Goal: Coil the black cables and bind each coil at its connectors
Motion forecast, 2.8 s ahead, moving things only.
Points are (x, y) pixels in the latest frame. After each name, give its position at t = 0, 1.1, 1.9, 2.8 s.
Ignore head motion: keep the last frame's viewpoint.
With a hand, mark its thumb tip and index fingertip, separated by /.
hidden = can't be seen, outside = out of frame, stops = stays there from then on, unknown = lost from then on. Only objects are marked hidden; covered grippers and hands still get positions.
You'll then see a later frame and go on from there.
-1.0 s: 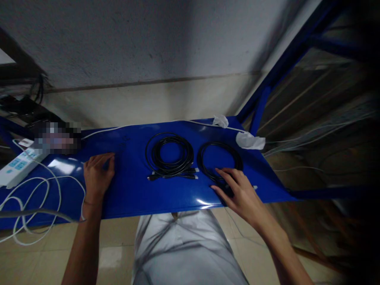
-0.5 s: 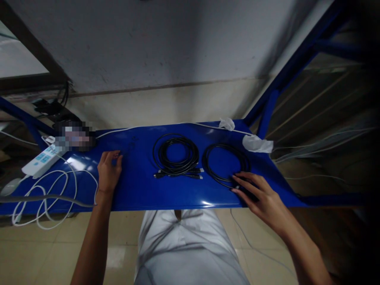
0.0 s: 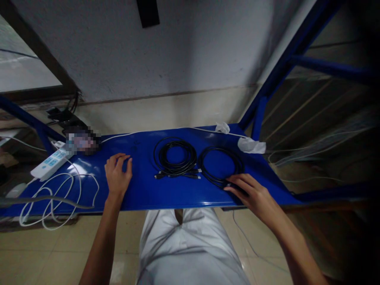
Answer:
thin coil of black cable: (220, 167) (219, 169) (232, 175) (188, 145)
left hand: (131, 159)/(130, 157) (215, 184)/(216, 180) (222, 192)/(221, 189) (168, 161)/(173, 161)
right hand: (228, 188)/(225, 181) (216, 179)/(218, 178) (230, 195)/(237, 193) (198, 158)/(189, 157)

